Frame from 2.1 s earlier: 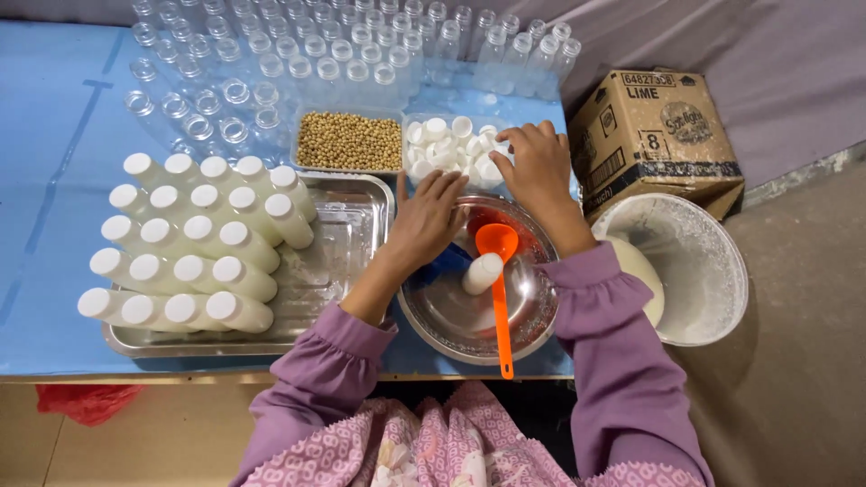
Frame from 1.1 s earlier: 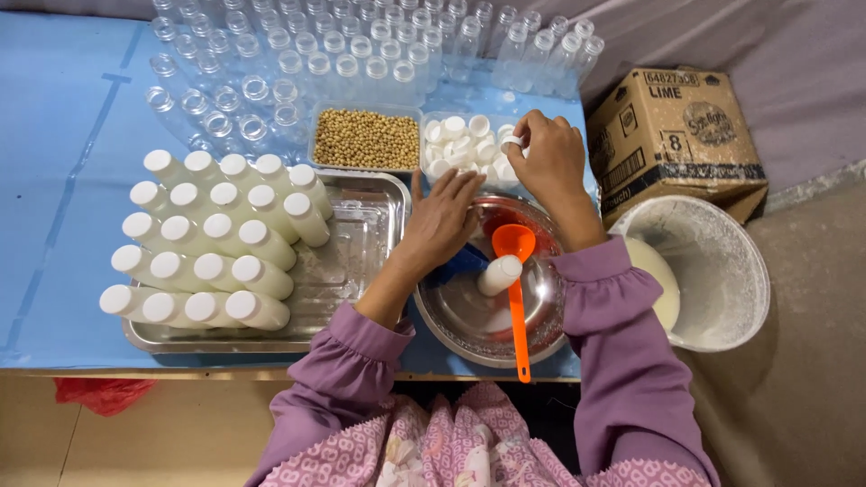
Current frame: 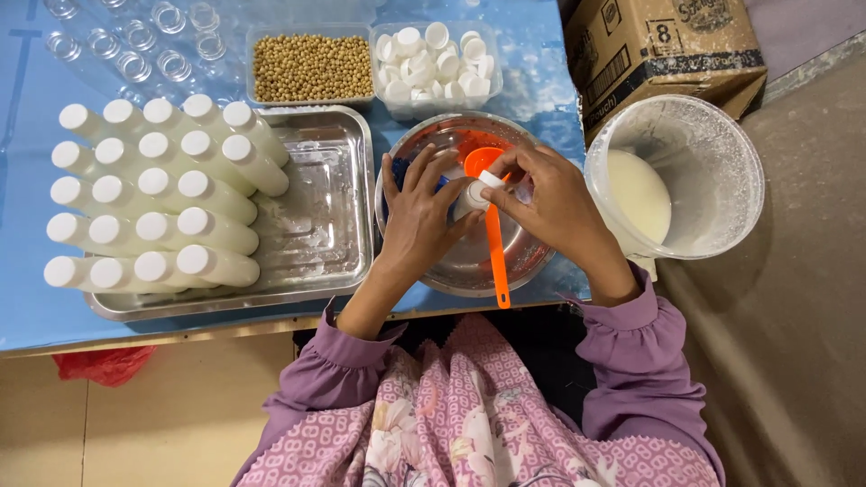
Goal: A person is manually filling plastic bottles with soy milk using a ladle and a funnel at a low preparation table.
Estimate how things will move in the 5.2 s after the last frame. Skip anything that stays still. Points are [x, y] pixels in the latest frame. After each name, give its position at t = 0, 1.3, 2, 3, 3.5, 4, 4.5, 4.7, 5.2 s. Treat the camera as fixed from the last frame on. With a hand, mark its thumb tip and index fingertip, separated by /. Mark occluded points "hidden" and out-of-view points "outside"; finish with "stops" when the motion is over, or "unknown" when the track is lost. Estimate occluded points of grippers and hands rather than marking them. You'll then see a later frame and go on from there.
filled soy milk bottle: [468, 202] [466, 204] [467, 204] [469, 204] [466, 204] [472, 172] [251, 211] [249, 206] [251, 201]
white bottle cap: [490, 181] [479, 191] [479, 193] [480, 194] [476, 192] [495, 155] [239, 197] [236, 196] [229, 187]
left hand: [479, 212]/[472, 183] [477, 213]/[471, 183] [477, 213]/[472, 185] [480, 214]/[473, 187] [476, 213]/[471, 183] [421, 246]/[394, 203] [326, 276]/[300, 238] [323, 268]/[294, 230] [344, 251]/[322, 222]
right hand: [485, 193]/[495, 176] [462, 203]/[482, 170] [462, 204]/[485, 173] [470, 207]/[474, 175] [458, 206]/[477, 173] [475, 179]/[493, 135] [238, 219]/[225, 181] [237, 215]/[223, 178] [255, 209]/[233, 161]

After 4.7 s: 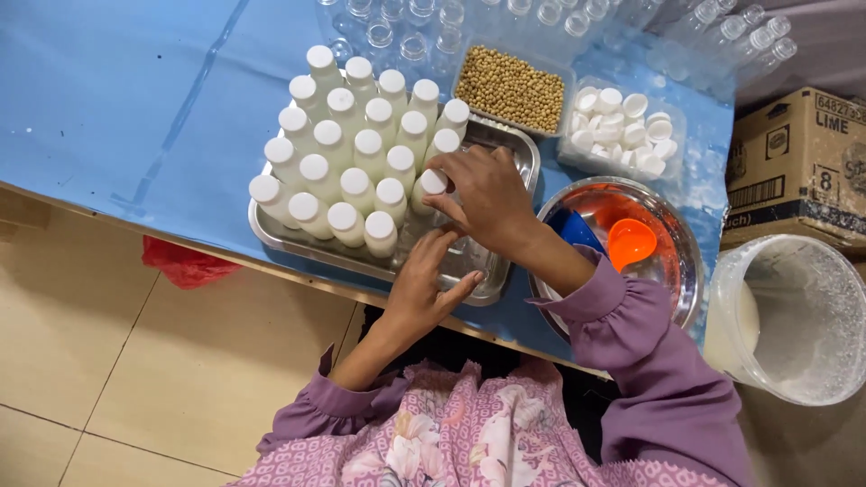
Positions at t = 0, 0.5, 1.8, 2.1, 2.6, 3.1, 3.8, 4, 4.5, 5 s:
clear plastic bottle: hidden hidden [712, 66] [712, 66] [764, 82] [631, 146] [594, 256] [592, 263] stops
blue funnel: [579, 233] [579, 233] [579, 233] [579, 233] [579, 233] [579, 233] [731, 262] [722, 255] [631, 251] [634, 248]
left hand: [480, 274]/[467, 231] [498, 266]/[488, 233] [683, 126]/[691, 75] [682, 123]/[688, 72] [714, 136]/[759, 62] [635, 181]/[647, 130] [591, 284]/[610, 241] [588, 289]/[609, 247] [590, 287]/[600, 249] [598, 288]/[609, 245]
right hand: [424, 197]/[429, 162] [448, 200]/[455, 154] [707, 90]/[757, 51] [705, 72]/[744, 40] [759, 81]/[800, 65] [603, 258]/[623, 236] [729, 291]/[742, 290] [706, 291]/[717, 284] [653, 318]/[682, 290] [585, 372]/[596, 344]

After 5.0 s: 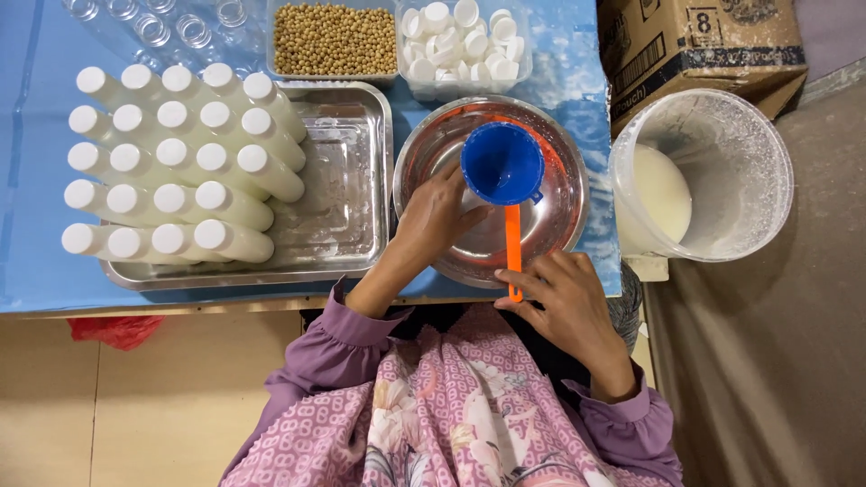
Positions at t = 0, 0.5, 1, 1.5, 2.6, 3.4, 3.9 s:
orange plastic ladle: [513, 225] [548, 208] [645, 191] [671, 175] [654, 191] [649, 184] [672, 185]
left hand: [490, 214]/[485, 167] [520, 225]/[473, 112] [514, 228]/[478, 115] [515, 231]/[486, 119] [516, 224]/[491, 121] [523, 219]/[493, 116] [520, 218]/[489, 113]
right hand: [497, 302]/[500, 271] [562, 247]/[555, 234] [690, 266]/[680, 250] [678, 165]/[682, 160] [656, 174]/[653, 190] [654, 173]/[645, 187] [674, 164]/[678, 179]

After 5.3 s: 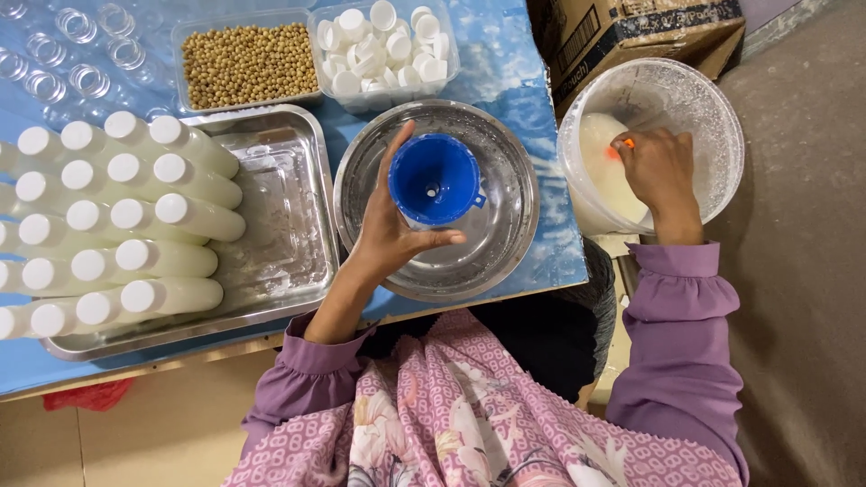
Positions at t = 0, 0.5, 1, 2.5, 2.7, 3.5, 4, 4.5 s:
blue funnel: [433, 179] [448, 170] [452, 169] [446, 180] [444, 180] [453, 174] stops
orange plastic ladle: [618, 149] [631, 134] [657, 145] [603, 187] [551, 208] [673, 145] [629, 155] [670, 154]
left hand: [469, 237]/[410, 126] [446, 219]/[444, 176] [468, 241]/[413, 128] [476, 226]/[436, 131] [474, 226]/[434, 132] [477, 221]/[437, 130] stops
right hand: [617, 143]/[618, 143] [650, 130]/[649, 126] [715, 140]/[697, 139] [737, 205]/[688, 195] [645, 264]/[622, 243] [777, 216]/[744, 190] [655, 150]/[654, 148] [743, 153]/[720, 153]

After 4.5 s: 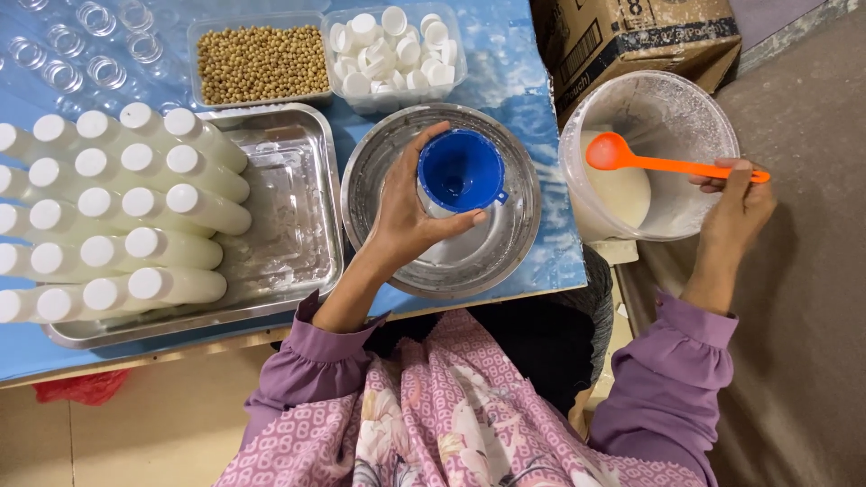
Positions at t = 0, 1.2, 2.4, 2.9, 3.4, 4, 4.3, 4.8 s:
orange plastic ladle: [670, 164] [586, 193] [519, 226] [660, 143] [637, 157] [694, 155] [719, 145] [597, 185]
right hand: [741, 164]/[719, 164] [698, 220]/[654, 205] [563, 314]/[554, 288] [705, 154]/[700, 146] [682, 151]/[667, 148] [777, 162]/[751, 162] [855, 166]/[807, 154] [715, 205]/[675, 192]

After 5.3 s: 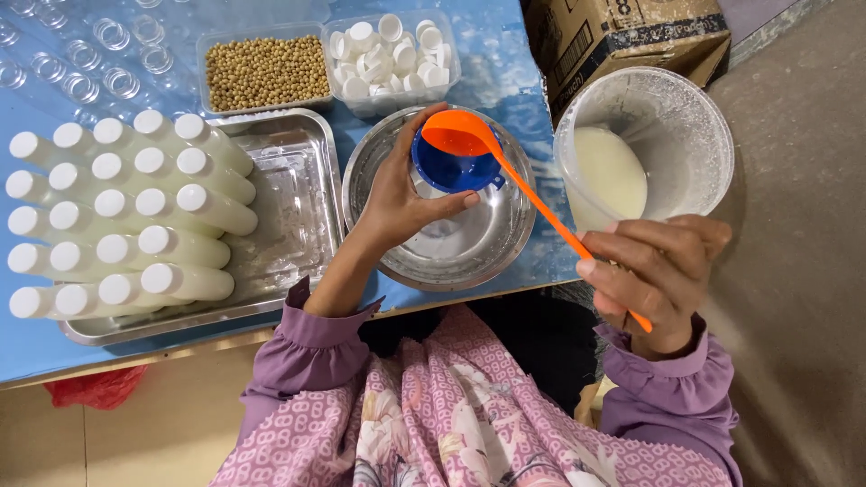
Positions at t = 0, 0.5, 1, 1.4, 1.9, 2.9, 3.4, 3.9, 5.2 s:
orange plastic ladle: [532, 198] [532, 194] [653, 142] [623, 156] [683, 150] [585, 166] [543, 190] [517, 206] [623, 154]
right hand: [593, 298]/[585, 267] [593, 272]/[575, 239] [701, 140]/[694, 136] [651, 143]/[650, 145] [762, 145]/[740, 145] [695, 181]/[659, 177] [601, 291]/[593, 258] [554, 312]/[546, 277] [652, 143]/[651, 141]

